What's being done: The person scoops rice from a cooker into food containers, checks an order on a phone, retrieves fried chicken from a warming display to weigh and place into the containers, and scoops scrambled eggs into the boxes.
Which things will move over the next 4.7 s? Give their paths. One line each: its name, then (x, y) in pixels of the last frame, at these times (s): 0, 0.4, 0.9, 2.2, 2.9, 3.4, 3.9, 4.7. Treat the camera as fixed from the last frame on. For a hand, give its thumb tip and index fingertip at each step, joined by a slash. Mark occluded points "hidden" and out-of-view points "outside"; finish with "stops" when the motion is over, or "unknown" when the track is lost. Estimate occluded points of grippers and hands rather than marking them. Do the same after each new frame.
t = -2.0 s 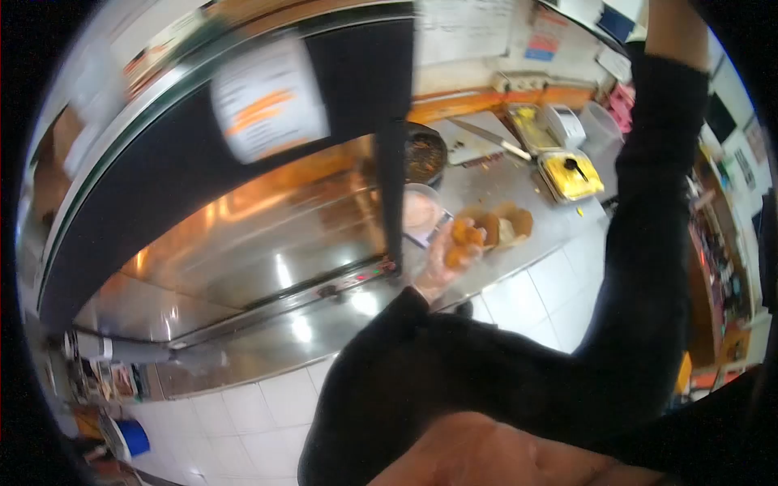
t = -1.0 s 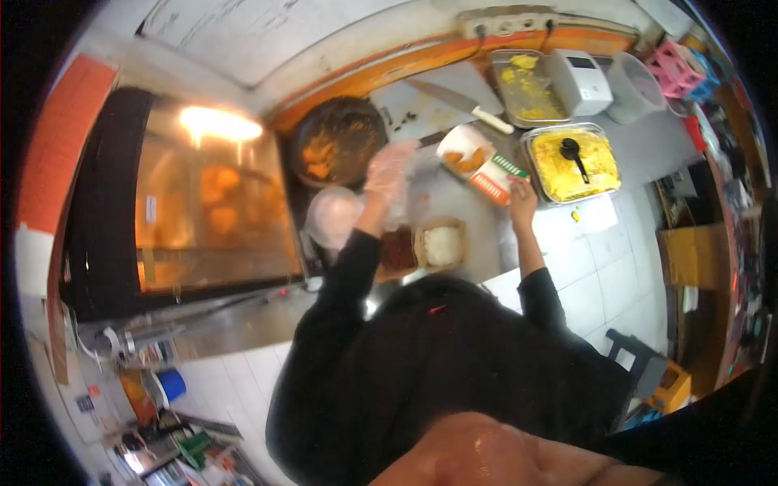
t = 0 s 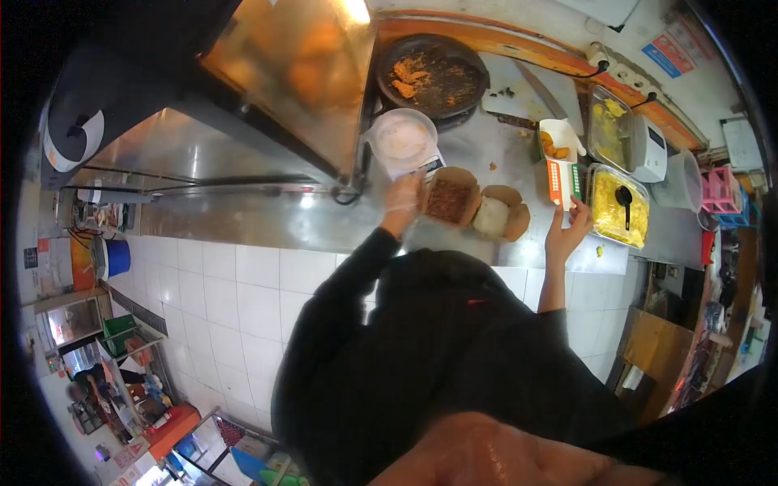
sliding glass warmer door: (194, 158) (194, 158) (194, 158) (190, 159) (117, 175) stops
brown paper box of red rice: (450, 198) (470, 205) stops
left hand: (422, 184)/(423, 173) (414, 190)/(411, 183) (319, 232)/(323, 228) (197, 223)/(200, 218) (161, 83)/(155, 72) (149, 83)/(145, 74) (140, 86)/(136, 79) (300, 187)/(308, 184)
right hand: (561, 207)/(573, 198) (512, 178)/(524, 164) (359, 200)/(363, 190) (178, 197)/(172, 197) (321, 221)/(316, 217) (340, 233)/(333, 230) (335, 236)/(330, 234) (392, 234)/(388, 231)

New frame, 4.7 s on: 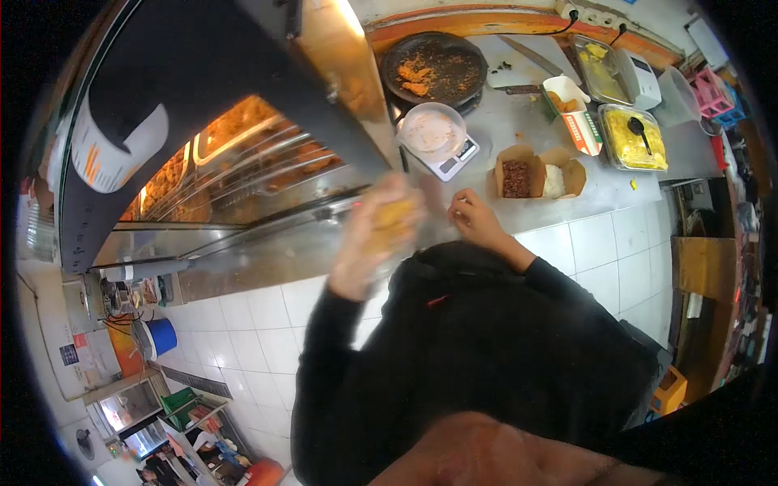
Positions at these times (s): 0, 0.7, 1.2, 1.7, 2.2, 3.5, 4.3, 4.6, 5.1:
handful of fried chicken pieces: (393, 221) (457, 134) (441, 128) (439, 129) (524, 181) stops
white digital kitchen scale: (447, 152) (447, 152) (447, 152) (447, 152) (447, 152) (447, 152) (447, 152) (450, 154) (463, 181)
clear plastic bowl: (432, 131) (432, 131) (432, 131) (432, 131) (432, 131) (432, 131) (432, 131) (433, 135) (443, 151)
left hand: (382, 178)/(386, 176) (458, 129)/(451, 117) (452, 137)/(449, 123) (434, 114)/(429, 112) (432, 91)/(425, 89) (430, 136)/(428, 125) (420, 156)/(421, 161) (426, 173)/(420, 172) (424, 186)/(421, 184)
right hand: (458, 218)/(454, 216) (552, 202)/(549, 200) (549, 193)/(546, 191) (552, 195)/(550, 193) (556, 194)/(554, 192) (574, 197)/(571, 193) (505, 123)/(500, 114) (456, 116)/(461, 136) (461, 137)/(471, 141)

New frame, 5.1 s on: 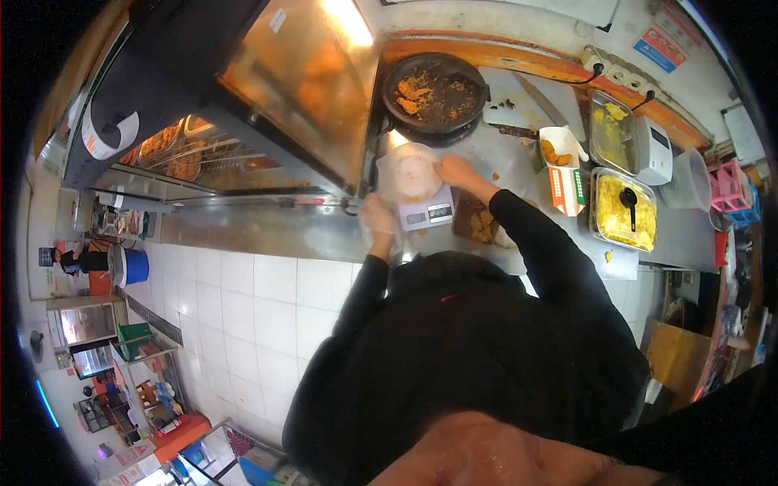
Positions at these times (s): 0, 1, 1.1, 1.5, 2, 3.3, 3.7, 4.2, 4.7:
handful of fried chicken pieces: hidden hidden hidden hidden hidden hidden (142, 155) (392, 181) (422, 172)
left hand: (383, 201)/(381, 198) (397, 150)/(406, 163) (416, 154)/(408, 157) (213, 204)/(217, 195) (169, 116)/(169, 115) (148, 119)/(145, 119) (157, 136)/(153, 132) (406, 182)/(407, 175) (412, 165)/(410, 146)
right hand: (432, 164)/(444, 170) (501, 206)/(496, 208) (484, 208)/(478, 210) (406, 221)/(404, 216) (383, 251)/(379, 237) (401, 248)/(400, 235) (409, 254)/(405, 241) (427, 260)/(424, 247) (496, 286)/(495, 274)

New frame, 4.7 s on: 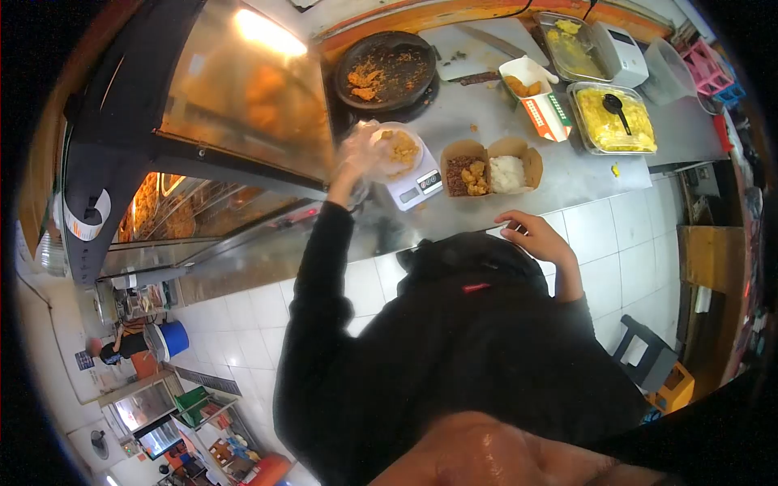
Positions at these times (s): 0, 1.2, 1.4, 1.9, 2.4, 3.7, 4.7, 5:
handful of fried chicken pieces: (397, 148) (418, 137) (510, 149) (525, 175) (516, 184) stops
left hand: (385, 145)/(377, 129) (436, 127)/(435, 121) (525, 164)/(520, 151) (545, 178)/(540, 171) (533, 161)/(531, 158) (413, 179)/(417, 177) (256, 284)/(242, 281) (230, 311)/(225, 308)
right hand: (505, 233)/(500, 222) (526, 218)/(521, 207) (545, 206)/(541, 195) (564, 219)/(562, 210) (559, 203)/(556, 194) (532, 197)/(533, 195) (193, 256)/(177, 239) (164, 247)/(161, 240)

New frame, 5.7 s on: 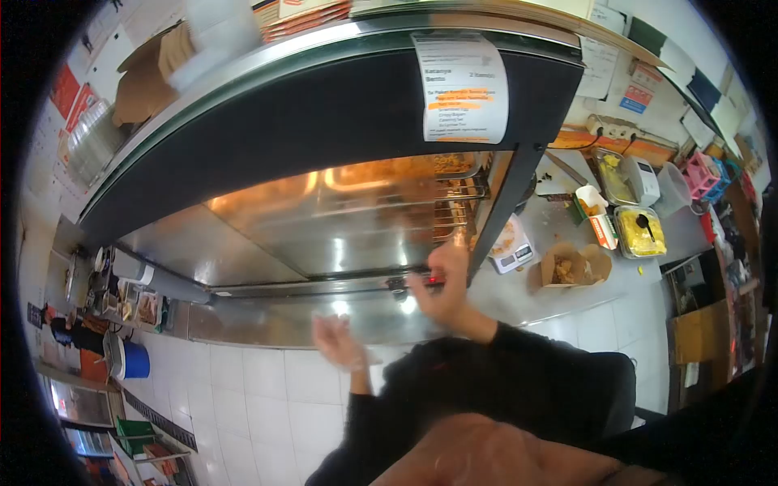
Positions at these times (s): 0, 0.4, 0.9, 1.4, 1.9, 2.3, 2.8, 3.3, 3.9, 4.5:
highlighted order receipt: (463, 90) (463, 90) (463, 90) (533, 191) (671, 282) (631, 199) (548, 253) (624, 213) (654, 208) (657, 209)
black serving spoon: (646, 226) (646, 226) (646, 226) (646, 226) (646, 226) (646, 226) (646, 226) (642, 226) (672, 237) (661, 260)
left hand: (336, 322)/(317, 317) (484, 282)/(460, 250) (400, 231)/(369, 203) (538, 231)/(532, 169) (654, 332)/(682, 272) (647, 245)/(636, 209) (555, 259)/(552, 254) (646, 246)/(635, 222) (653, 242)/(658, 219) (647, 232)/(659, 214)
right hand: (409, 282)/(422, 256) (482, 283)/(490, 277) (512, 202)/(516, 188) (518, 278)/(520, 266) (560, 389)/(552, 385) (597, 363)/(595, 357) (604, 268)/(600, 256) (643, 225)/(646, 221) (675, 233)/(672, 239) (663, 267)/(658, 257)

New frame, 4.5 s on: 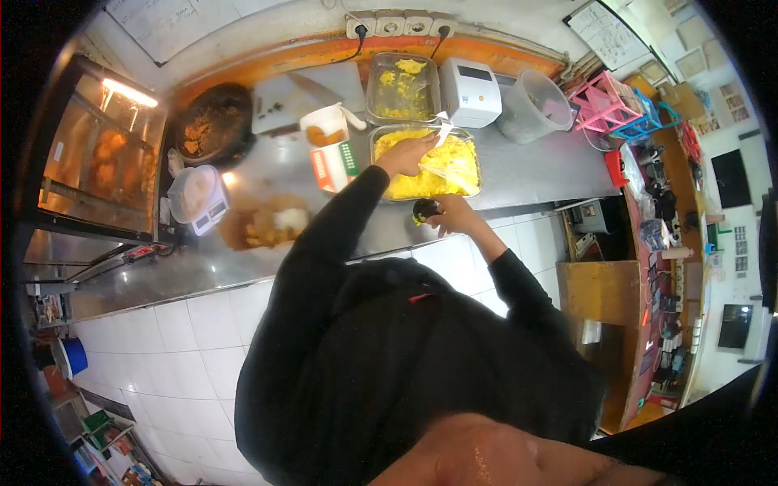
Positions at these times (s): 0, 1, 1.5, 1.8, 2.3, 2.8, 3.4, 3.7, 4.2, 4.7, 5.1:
highlighted order receipt: (442, 128) (417, 134) (393, 237) (398, 235) (397, 231) (395, 231) (390, 233) (383, 249) (339, 294) (294, 339) (341, 259)
black serving spoon: (429, 211) (444, 187) (419, 181) (410, 192) (418, 179) (399, 188) (412, 178) (419, 178) (366, 170) (294, 208) (369, 153)
left hand: (415, 165)/(442, 136) (417, 173)/(422, 139) (389, 225)/(389, 226) (405, 212)/(412, 209) (406, 210)/(414, 206) (396, 210)/(403, 201) (396, 215)/(403, 204) (395, 220)/(396, 208) (317, 309)/(334, 287) (316, 318)/(313, 301) (353, 260)/(349, 252)
right hand: (430, 222)/(429, 205) (443, 196)/(453, 185) (421, 187)/(430, 180) (412, 198)/(416, 188) (427, 182)/(428, 181) (404, 197)/(409, 189) (422, 178)/(417, 174) (424, 175)/(424, 179) (370, 159)/(385, 168) (300, 209)/(287, 200) (386, 152)/(388, 162)

